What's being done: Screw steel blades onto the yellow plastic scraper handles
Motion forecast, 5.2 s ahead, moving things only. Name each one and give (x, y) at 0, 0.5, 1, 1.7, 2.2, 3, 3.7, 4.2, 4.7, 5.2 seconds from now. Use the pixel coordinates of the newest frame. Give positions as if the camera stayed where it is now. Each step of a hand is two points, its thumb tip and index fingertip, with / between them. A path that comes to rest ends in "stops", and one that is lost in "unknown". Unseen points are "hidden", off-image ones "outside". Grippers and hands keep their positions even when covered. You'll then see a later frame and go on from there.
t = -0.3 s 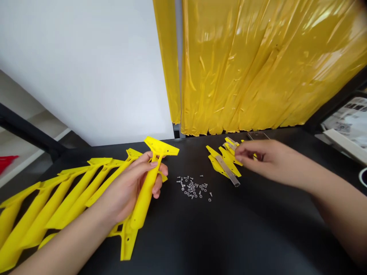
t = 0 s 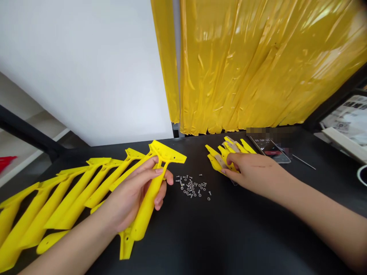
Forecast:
yellow plastic scraper handle: (153, 189) (157, 195) (157, 198) (164, 226) (169, 238) (169, 240) (165, 235) (167, 221) (177, 227) (176, 230)
steel scraper blade: (226, 169) (225, 164) (223, 157) (210, 189) (204, 201) (202, 201) (198, 195) (214, 171) (208, 207) (214, 195)
left hand: (166, 168)/(163, 167) (172, 175)/(167, 173) (172, 170)/(169, 185) (193, 193)/(192, 204) (204, 205)/(202, 222) (203, 205)/(202, 221) (199, 195)/(199, 214) (195, 184)/(196, 200) (209, 219)/(205, 221) (205, 198)/(203, 217)
right hand: (226, 169)/(233, 169) (233, 171)/(229, 167) (231, 164)/(234, 169) (208, 198)/(216, 195) (200, 204)/(216, 206) (199, 203)/(211, 207) (194, 196)/(202, 205) (212, 172)/(211, 182) (205, 200)/(209, 190) (208, 190)/(213, 197)

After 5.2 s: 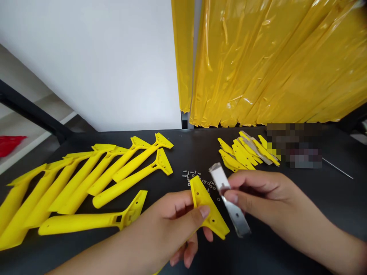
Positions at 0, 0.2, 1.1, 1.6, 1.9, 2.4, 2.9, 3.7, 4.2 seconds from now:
yellow plastic scraper handle: (182, 237) (185, 242) (187, 252) (171, 233) (169, 231) (169, 235) (176, 239) stops
steel scraper blade: (230, 200) (220, 212) (217, 222) (203, 196) (201, 192) (204, 198) (208, 203) (204, 199) (207, 193)
yellow plastic clamp plate: (230, 162) (230, 162) (230, 162) (229, 161) (230, 162) (228, 166) (216, 206) (212, 199) (217, 192)
left hand: (219, 204)/(214, 224) (222, 209)/(216, 229) (219, 222)/(202, 249) (205, 195)/(192, 217) (205, 192)/(194, 211) (204, 197)/(194, 220) (210, 208)/(205, 225) (215, 204)/(209, 221) (210, 198)/(211, 214)
right hand: (223, 195)/(228, 202) (212, 206)/(227, 219) (209, 216)/(226, 230) (234, 161)/(235, 163) (233, 163)/(236, 161) (233, 161)/(240, 170) (212, 210)/(219, 210) (210, 201)/(217, 206) (213, 190)/(220, 195)

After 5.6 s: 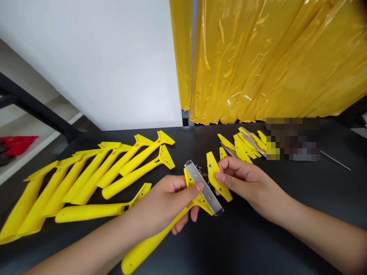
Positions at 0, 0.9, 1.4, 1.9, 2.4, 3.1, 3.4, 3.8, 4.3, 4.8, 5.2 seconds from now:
yellow plastic scraper handle: (173, 222) (174, 224) (172, 224) (174, 228) (180, 231) (181, 232) (176, 226) (178, 231) (179, 223) (193, 212) (189, 224)
steel scraper blade: (204, 188) (205, 189) (203, 187) (202, 186) (211, 196) (213, 189) (208, 181) (210, 179) (208, 176) (216, 161) (207, 172)
yellow plastic clamp plate: (217, 177) (211, 182) (222, 172) (216, 202) (212, 196) (208, 198) (202, 187) (204, 187) (200, 188) (214, 170) (205, 182)
left hand: (206, 183)/(198, 208) (208, 186)/(194, 215) (205, 186)/(194, 212) (203, 193)/(196, 217) (203, 189)/(208, 214) (215, 202)/(208, 219) (209, 194)/(203, 214) (211, 194)/(206, 214) (203, 201)/(212, 200) unknown
right hand: (215, 174)/(220, 181) (210, 195)/(217, 209) (222, 177)/(210, 160) (212, 199)/(219, 208) (212, 194)/(219, 202) (207, 196)/(217, 202) (215, 185)/(224, 195) (216, 197)/(224, 208) (213, 227)/(214, 207) (225, 178)/(221, 186) (217, 189)/(211, 190)

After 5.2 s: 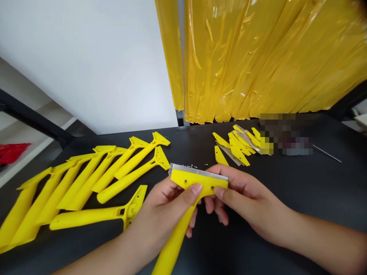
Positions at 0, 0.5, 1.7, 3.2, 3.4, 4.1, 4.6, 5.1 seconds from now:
yellow plastic scraper handle: (182, 225) (167, 212) (170, 218) (171, 220) (171, 220) (168, 224) (161, 218) (160, 220)
steel scraper blade: (200, 172) (180, 159) (189, 165) (191, 167) (190, 167) (185, 168) (177, 161) (178, 161)
yellow plastic clamp plate: (198, 182) (179, 167) (187, 174) (189, 177) (188, 176) (184, 177) (175, 170) (176, 170)
left hand: (204, 184)/(204, 192) (183, 165)/(181, 185) (190, 172)/(189, 190) (190, 176)/(189, 193) (191, 175)/(188, 192) (196, 180)/(186, 210) (182, 171)/(181, 192) (183, 170)/(183, 192)
right hand: (210, 189)/(204, 190) (222, 164)/(242, 175) (211, 186)/(209, 193) (210, 183)/(207, 196) (212, 181)/(210, 196) (213, 177)/(217, 184) (295, 129)/(303, 134) unknown

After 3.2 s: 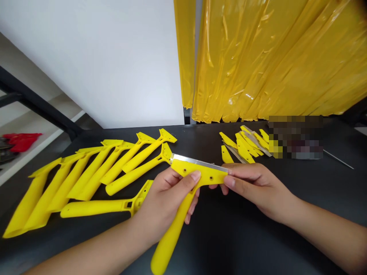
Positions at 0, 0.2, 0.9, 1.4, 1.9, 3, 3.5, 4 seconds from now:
yellow plastic scraper handle: (181, 213) (181, 214) (178, 217) (171, 211) (170, 213) (176, 205) (175, 207) (180, 209)
steel scraper blade: (201, 163) (200, 163) (195, 163) (187, 156) (188, 156) (194, 161) (193, 161) (198, 166)
yellow plastic clamp plate: (198, 173) (198, 172) (194, 173) (185, 165) (186, 165) (192, 169) (192, 169) (196, 174)
screwdriver with clear purple and red handle: hidden hidden hidden (304, 147) hidden (229, 154) (230, 153) (247, 153)
left hand: (200, 171)/(198, 189) (201, 170)/(197, 187) (206, 175)/(195, 205) (192, 166)/(190, 187) (193, 166)/(192, 187) (198, 168)/(191, 188) (196, 168)/(191, 187) (202, 173)/(197, 192)
right hand: (221, 180)/(216, 193) (222, 178)/(219, 193) (224, 174)/(226, 182) (305, 132)/(313, 137) unknown

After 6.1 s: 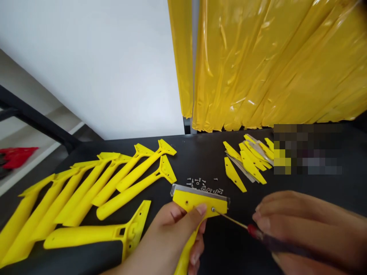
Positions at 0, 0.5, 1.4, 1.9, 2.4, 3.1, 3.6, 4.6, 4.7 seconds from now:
yellow plastic scraper handle: (189, 243) (177, 237) (167, 229) (168, 227) (169, 230) (170, 230) (167, 227) (170, 214) (170, 215)
steel scraper blade: (201, 192) (193, 183) (186, 173) (185, 171) (187, 174) (187, 174) (184, 169) (193, 165) (193, 165)
yellow plastic clamp plate: (200, 203) (191, 193) (184, 182) (183, 181) (185, 183) (185, 183) (182, 178) hidden hidden
screwdriver with clear purple and red handle: hidden hidden (235, 201) (233, 195) (235, 195) (234, 198) (231, 193) (245, 220) (242, 214)
small silver screw: hidden hidden (196, 187) (195, 186) (196, 188) (197, 187) (194, 180) (202, 178) (203, 178)
left hand: (208, 200)/(201, 230) (204, 193)/(193, 226) (193, 189)/(182, 212) (191, 187)/(181, 212) (194, 188)/(182, 214) (195, 190)/(181, 212) (192, 184)/(181, 212) (183, 169)/(183, 178) (183, 170)/(181, 179)

